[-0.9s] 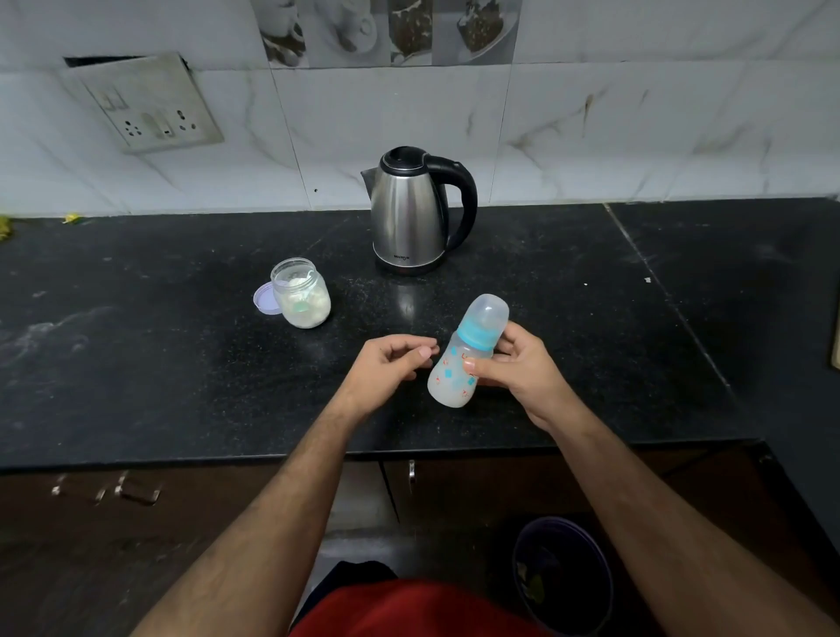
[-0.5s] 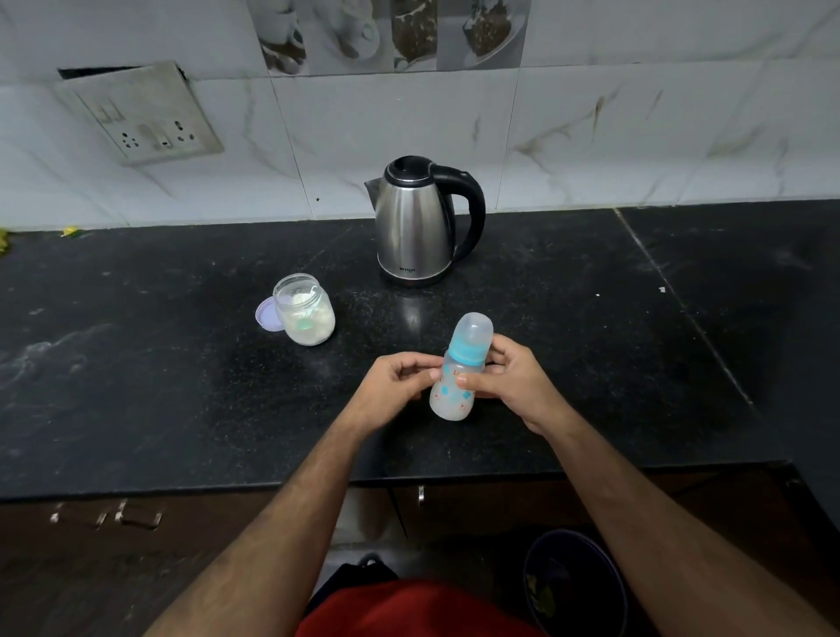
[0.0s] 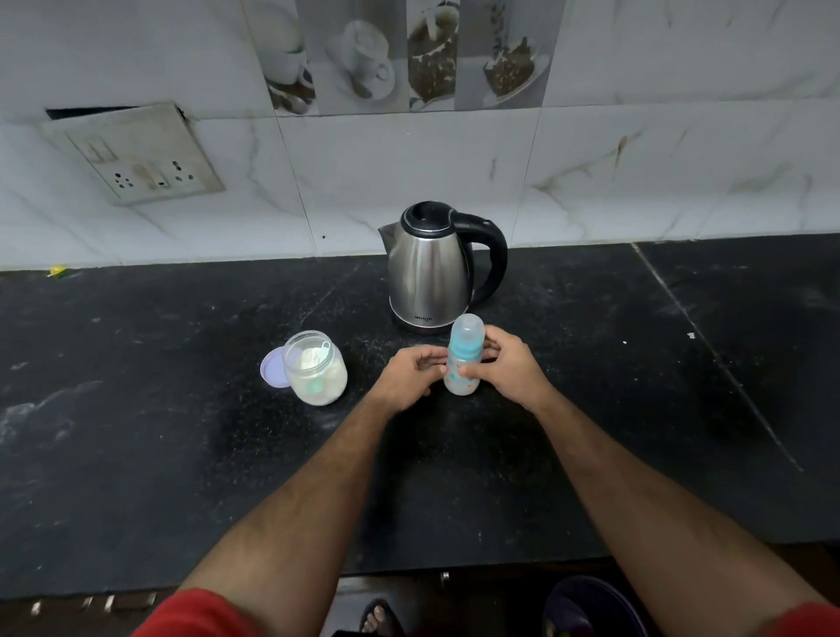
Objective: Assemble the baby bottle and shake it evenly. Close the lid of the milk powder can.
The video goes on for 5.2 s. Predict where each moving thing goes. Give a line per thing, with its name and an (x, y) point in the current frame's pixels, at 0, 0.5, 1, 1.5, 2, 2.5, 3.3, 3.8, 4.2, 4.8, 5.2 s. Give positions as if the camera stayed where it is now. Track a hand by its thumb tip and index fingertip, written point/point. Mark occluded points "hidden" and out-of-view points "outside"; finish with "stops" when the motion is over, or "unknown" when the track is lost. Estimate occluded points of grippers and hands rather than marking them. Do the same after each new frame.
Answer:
baby bottle with blue collar: (465, 356) (460, 329) stops
clear milk powder jar: (315, 369) (315, 369) (315, 369) (315, 369) (316, 368) (323, 360) (362, 368) (357, 376) (355, 378) (351, 380) (348, 380)
lavender jar lid: (277, 368) (277, 368) (277, 368) (277, 368) (277, 368) (277, 368) (295, 363) (318, 313) (345, 325) (348, 329) (348, 332)
left hand: (444, 369)/(451, 353) (434, 355)/(450, 324) (430, 381)/(439, 350) (322, 423)/(328, 408) (307, 393)/(289, 352) (320, 364)/(311, 336) (303, 380)/(287, 339) (313, 297)/(319, 307) (343, 332)/(345, 302) (361, 315)/(379, 313) (359, 315)/(373, 311)
right hand: (461, 376)/(464, 337) (462, 349)/(464, 313) (474, 363)/(490, 336) (370, 406)/(373, 387) (331, 402)/(336, 347) (317, 411)/(335, 340) (342, 414)/(376, 346) (332, 420)/(366, 352) (332, 419)/(366, 351) (326, 416)/(357, 348) (319, 415)/(352, 346)

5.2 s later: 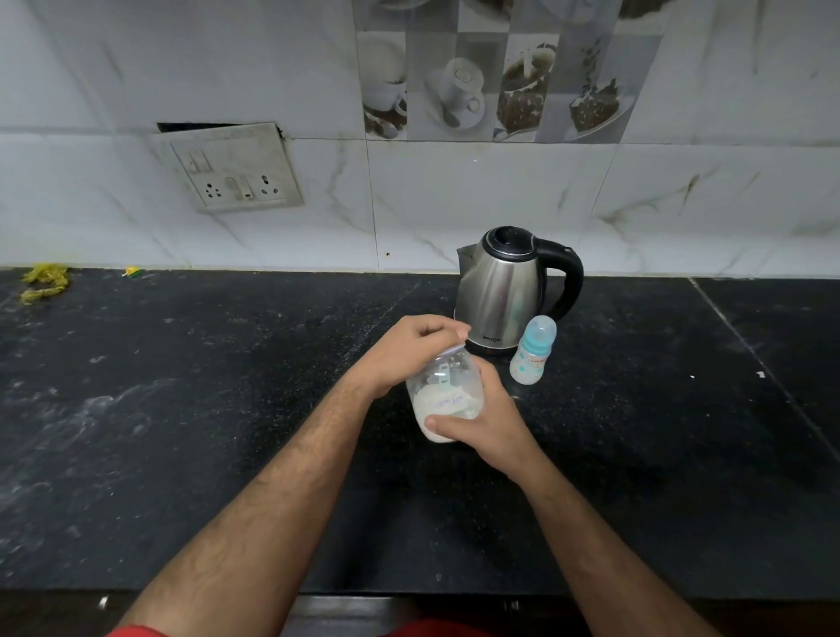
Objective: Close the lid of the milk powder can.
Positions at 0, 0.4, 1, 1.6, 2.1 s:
clear milk powder jar: (446, 394) (455, 385) (444, 395) (455, 395) (464, 413)
lavender jar lid: (448, 347) (450, 336) (443, 337) (454, 348) (467, 379)
left hand: (464, 331)/(473, 328) (408, 330)/(407, 316) (469, 342)/(461, 331) (447, 320)/(439, 310) (455, 412)/(451, 377)
right hand: (425, 427)/(450, 361) (442, 415)/(459, 357) (426, 430)/(451, 362) (438, 434)/(462, 365) (458, 439)/(477, 393)

